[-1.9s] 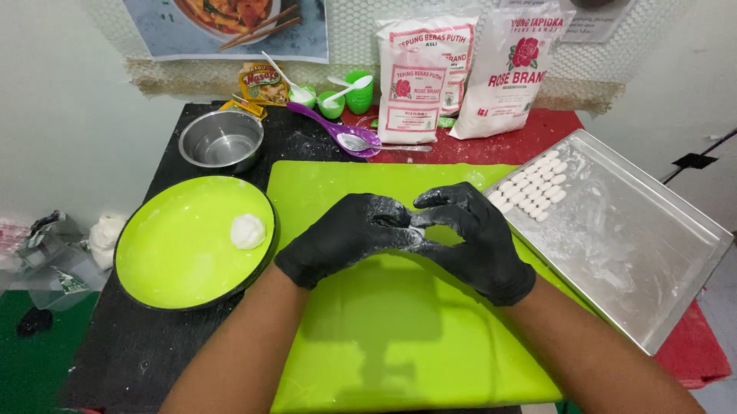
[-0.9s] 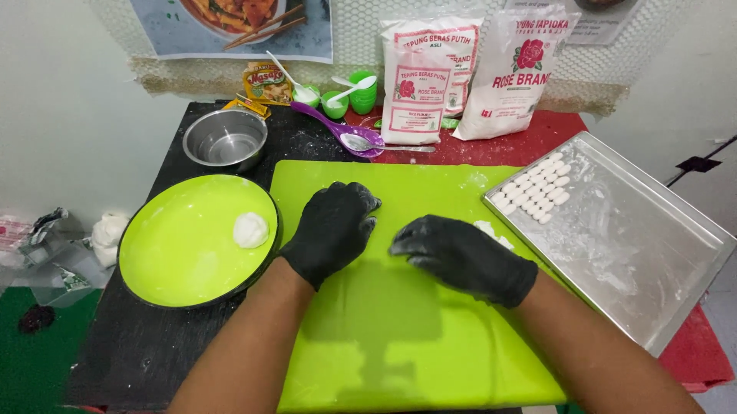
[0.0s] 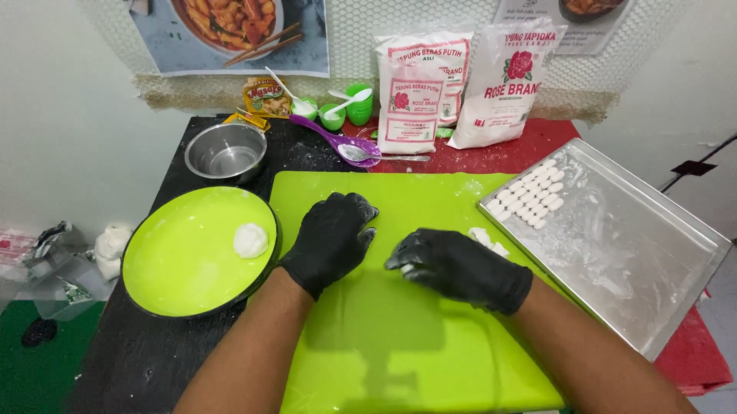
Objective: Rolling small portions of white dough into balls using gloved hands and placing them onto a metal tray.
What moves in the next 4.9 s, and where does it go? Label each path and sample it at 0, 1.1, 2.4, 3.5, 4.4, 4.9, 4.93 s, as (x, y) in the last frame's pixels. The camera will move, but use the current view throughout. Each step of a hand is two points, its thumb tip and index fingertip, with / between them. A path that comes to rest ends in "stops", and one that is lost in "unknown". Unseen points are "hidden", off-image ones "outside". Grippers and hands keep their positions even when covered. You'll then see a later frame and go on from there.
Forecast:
right hand: (403, 275)/(394, 268) (407, 261)/(399, 255) (408, 279)/(404, 255) (403, 346)/(398, 264) (391, 305)/(380, 243) (431, 364)/(416, 288) (425, 356)/(410, 280)

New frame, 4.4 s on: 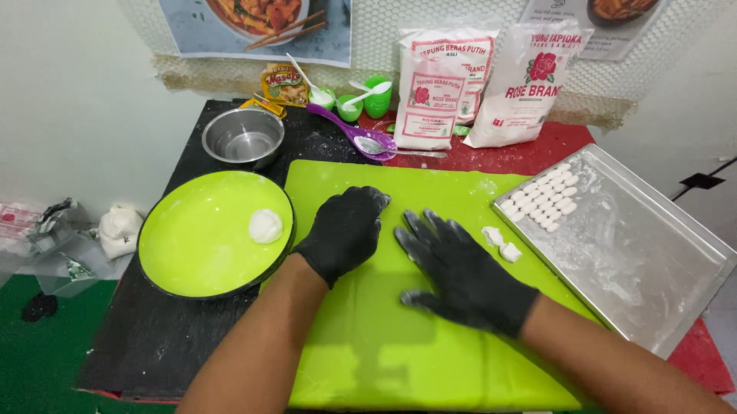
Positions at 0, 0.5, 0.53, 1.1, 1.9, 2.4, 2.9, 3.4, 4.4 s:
small white dough piece: hidden hidden hidden hidden (411, 246) (411, 249) (410, 252) (434, 267) (414, 256)
right hand: (405, 298)/(397, 236) (443, 358)/(432, 282) (436, 350)/(427, 274) (409, 309)/(399, 241) (396, 278)/(393, 212) (434, 346)/(418, 268) (401, 296)/(398, 225) (436, 345)/(420, 266) (421, 304)/(405, 242)

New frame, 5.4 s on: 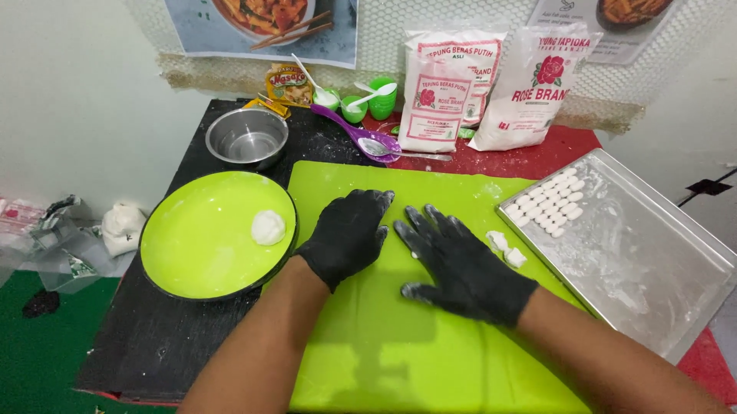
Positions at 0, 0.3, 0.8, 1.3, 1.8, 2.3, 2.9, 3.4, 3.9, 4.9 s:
small white dough piece: (415, 254) (437, 286) (421, 258) (448, 254) (480, 249) (515, 243) (593, 194) (589, 198) (586, 200) (582, 201)
right hand: (403, 292)/(398, 224) (453, 357)/(441, 283) (411, 296)/(406, 229) (428, 327)/(414, 254) (459, 313)/(428, 295) (524, 245)/(524, 235) (608, 200)/(604, 184) (606, 201)/(598, 188) (600, 205)/(594, 190) (596, 203)/(589, 190)

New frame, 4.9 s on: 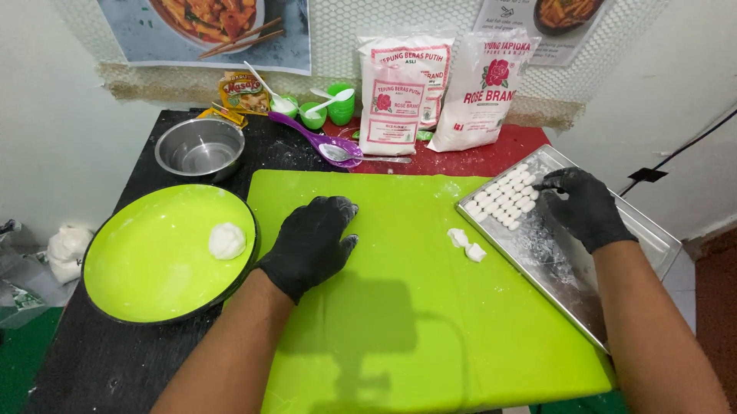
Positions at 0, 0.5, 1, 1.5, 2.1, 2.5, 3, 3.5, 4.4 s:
small white dough piece: (458, 238) (458, 238) (458, 238) (449, 230) (438, 219) (431, 212) (417, 238) (401, 268) (405, 263)
left hand: (352, 239)/(352, 209) (352, 240)/(352, 209) (354, 240)/(353, 209) (371, 251)/(357, 209) (374, 263)/(358, 207) (374, 264)/(358, 207) (371, 255)/(357, 206) stops
right hand: (547, 196)/(540, 184) (550, 204)/(542, 187) (511, 210)/(502, 196) (459, 246)/(450, 229) (449, 237)/(442, 213) (433, 217)/(423, 208) (409, 223)/(401, 224) (396, 273)/(393, 263) (407, 267)/(404, 261)

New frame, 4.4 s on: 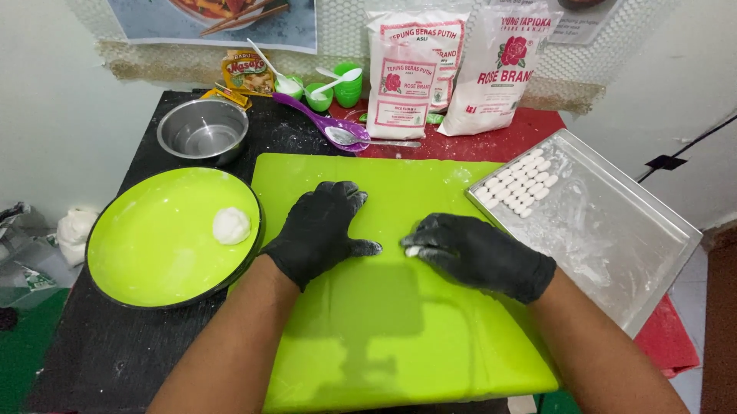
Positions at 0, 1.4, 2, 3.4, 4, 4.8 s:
small white dough piece: (412, 251) (383, 260) (392, 250) (387, 240) (425, 269) (391, 254)
left hand: (377, 243)/(364, 194) (371, 263)/(363, 195) (373, 267)/(364, 195) stops
right hand: (415, 255)/(411, 248) (379, 269)/(375, 259) (396, 252)/(384, 248) (401, 217)/(396, 208) (423, 279)/(418, 266) (396, 252)/(393, 248)

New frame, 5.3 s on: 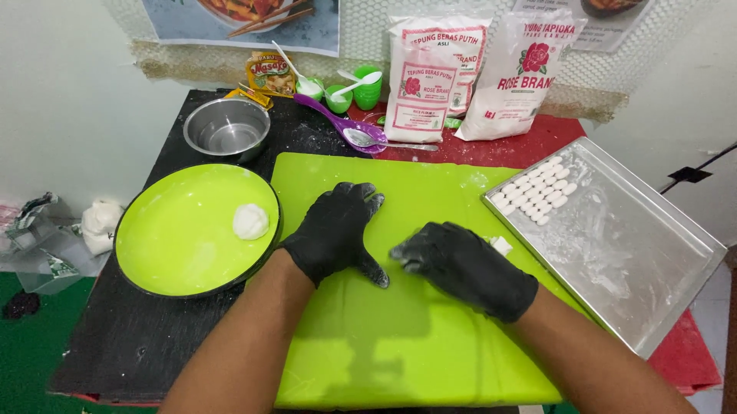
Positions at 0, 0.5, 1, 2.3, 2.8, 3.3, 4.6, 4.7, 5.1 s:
small white dough piece: (412, 247) (417, 238) (421, 239) hidden (414, 225) (412, 221) (399, 194) (400, 194) (403, 201)
left hand: (386, 272)/(382, 197) (386, 272)/(380, 198) (385, 270)/(380, 197) (420, 234)/(420, 233) (418, 227)/(418, 225) (417, 228)/(416, 225) (402, 195)/(402, 183) (402, 196)/(401, 183) (409, 203)/(407, 191)
right hand: (408, 263)/(399, 261) (415, 243)/(411, 234) (420, 243)/(413, 234) (420, 241)/(424, 224) (429, 238)/(423, 223) (427, 233)/(429, 220) (435, 227)/(430, 216) (453, 218)/(453, 205) (428, 233)/(417, 198)

